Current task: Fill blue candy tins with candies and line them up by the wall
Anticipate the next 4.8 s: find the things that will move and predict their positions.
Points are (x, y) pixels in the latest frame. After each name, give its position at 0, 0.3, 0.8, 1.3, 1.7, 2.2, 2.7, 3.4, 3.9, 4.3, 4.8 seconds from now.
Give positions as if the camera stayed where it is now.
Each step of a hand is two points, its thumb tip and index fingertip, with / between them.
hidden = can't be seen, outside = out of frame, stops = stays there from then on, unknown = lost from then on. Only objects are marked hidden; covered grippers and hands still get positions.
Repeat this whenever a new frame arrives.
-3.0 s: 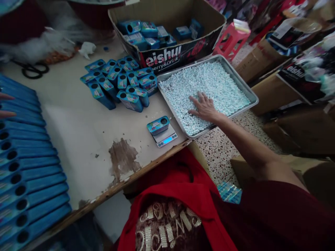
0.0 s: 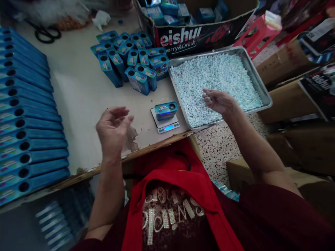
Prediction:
blue candy tin: (166, 111) (166, 111) (166, 111) (165, 110) (184, 98) (163, 104) (165, 110) (165, 109) (166, 110) (165, 110) (162, 112)
handful of pale candies: (210, 100) (208, 99) (191, 101) hidden hidden hidden hidden hidden hidden hidden hidden
left hand: (137, 115)/(125, 108) (121, 120)/(110, 116) (127, 126)/(119, 119) (165, 115)/(158, 105) (180, 98)/(189, 97) (164, 108)/(153, 100) (155, 114)/(141, 99) (166, 116)/(163, 100) (167, 117)/(164, 100) (164, 120)/(157, 102) (163, 119)/(158, 100)
right hand: (202, 94)/(205, 90) (200, 91)/(201, 90) (180, 92)/(184, 95) (190, 91)/(194, 88) (193, 90)/(187, 90) (207, 72)/(195, 86) (173, 82)/(175, 83) (149, 82)/(141, 73) (168, 88)/(164, 86) (187, 110)/(184, 110) (175, 104)/(171, 104)

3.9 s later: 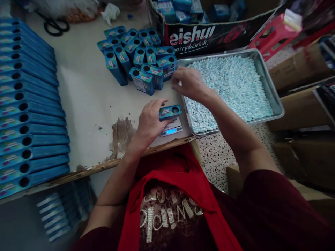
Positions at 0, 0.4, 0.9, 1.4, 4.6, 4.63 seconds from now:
blue candy tin: (142, 80) (142, 80) (142, 80) (142, 82) (169, 112) (169, 112)
left hand: (171, 120)/(169, 102) (168, 123)/(161, 104) (167, 121)/(163, 102) (176, 118)/(176, 108) (144, 125)/(141, 111) (148, 124)/(143, 109)
right hand: (175, 89)/(171, 87) (193, 113)/(189, 113) (181, 108)/(177, 107) (144, 75)/(142, 78) (212, 90)/(214, 95) (217, 88)/(217, 93)

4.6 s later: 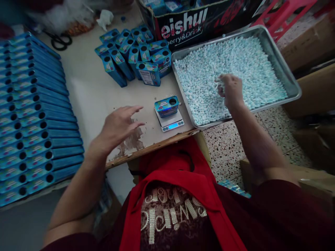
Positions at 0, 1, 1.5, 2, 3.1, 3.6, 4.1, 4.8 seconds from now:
blue candy tin: (167, 107) (167, 107) (167, 107) (167, 107) (134, 130) (81, 168) (77, 168) (77, 168)
blue candy tin: (113, 70) (113, 70) (113, 70) (113, 70) (113, 70) (113, 70) (117, 71) (170, 108)
handful of pale candies: (221, 86) (209, 89) (177, 96) (220, 83) hidden hidden hidden hidden
left hand: (148, 121)/(143, 107) (143, 124)/(135, 113) (136, 128)/(131, 118) (138, 123)/(132, 114) (134, 134)/(135, 123) (81, 169)/(81, 160) (121, 162)/(120, 159) (148, 143)/(155, 138)
right hand: (216, 75)/(217, 82) (187, 86)/(195, 82) (174, 106)/(172, 101) (209, 79)/(216, 74) (188, 91)/(187, 87) (157, 81)/(153, 74) (123, 64)/(121, 63) (177, 109)/(179, 104)

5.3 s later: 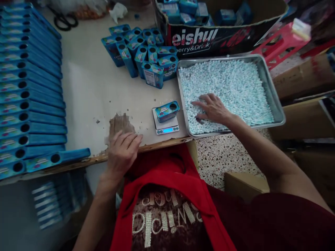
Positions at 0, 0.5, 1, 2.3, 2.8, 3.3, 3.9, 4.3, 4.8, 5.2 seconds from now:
blue candy tin: (167, 112) (167, 112) (181, 103) (163, 115) (163, 115) (170, 113) (164, 115) stops
handful of pale candies: hidden (223, 92) (218, 83) (218, 98) (213, 101) (197, 93) (172, 108) (171, 109) hidden hidden
left hand: (136, 142)/(143, 136) (154, 126)/(144, 110) (181, 110)/(177, 99) (152, 120)/(141, 107) (138, 122)/(130, 114) (178, 111)/(178, 100) (149, 119)/(147, 110) (143, 120)/(141, 111) (146, 118)/(143, 110) (156, 121)/(148, 105)
right hand: (197, 114)/(193, 104) (227, 81)/(221, 98) (232, 52)/(217, 79) (212, 98)/(211, 98) (205, 95)/(211, 93) (188, 88)/(194, 88) (172, 110)/(167, 113) (172, 111)/(166, 114) (172, 104)/(169, 106) (172, 109)/(167, 110)

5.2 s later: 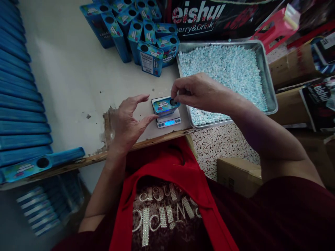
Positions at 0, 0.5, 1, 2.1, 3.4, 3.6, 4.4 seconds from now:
blue candy tin: (166, 106) (166, 106) (166, 106) (166, 106) (169, 106) (157, 103) (53, 162)
blue candy tin: (151, 59) (151, 59) (151, 59) (151, 59) (151, 59) (150, 59) (147, 83)
left hand: (159, 114)/(149, 96) (157, 113)/(150, 97) (153, 112)/(144, 98) (153, 112)/(144, 97) (171, 112)/(170, 95) (153, 106)/(157, 94) (75, 148)/(74, 132)
right hand: (177, 99)/(172, 101) (171, 88)/(162, 93) (182, 89)/(172, 80) (178, 99)/(172, 95) (178, 75)/(176, 76) (152, 55)/(155, 54) (135, 70)/(153, 77)

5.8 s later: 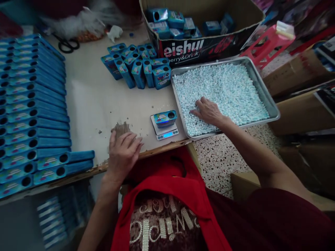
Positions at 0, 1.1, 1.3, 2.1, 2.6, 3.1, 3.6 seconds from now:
blue candy tin: (165, 119) (167, 115) (174, 106) (168, 113) (163, 122) stops
handful of pale candies: hidden (200, 96) (194, 87) (203, 97) hidden hidden hidden
left hand: (140, 142)/(143, 139) (171, 120)/(164, 109) (178, 112)/(173, 102) (170, 117)/(164, 108) (151, 128)/(140, 114) (135, 134)/(130, 126) (148, 131)/(142, 123)
right hand: (192, 109)/(195, 105) (197, 68)/(197, 89) (201, 51)/(191, 82) (197, 86)/(200, 87) (188, 108)/(189, 107) (201, 109)/(201, 108) (175, 115)/(181, 112)

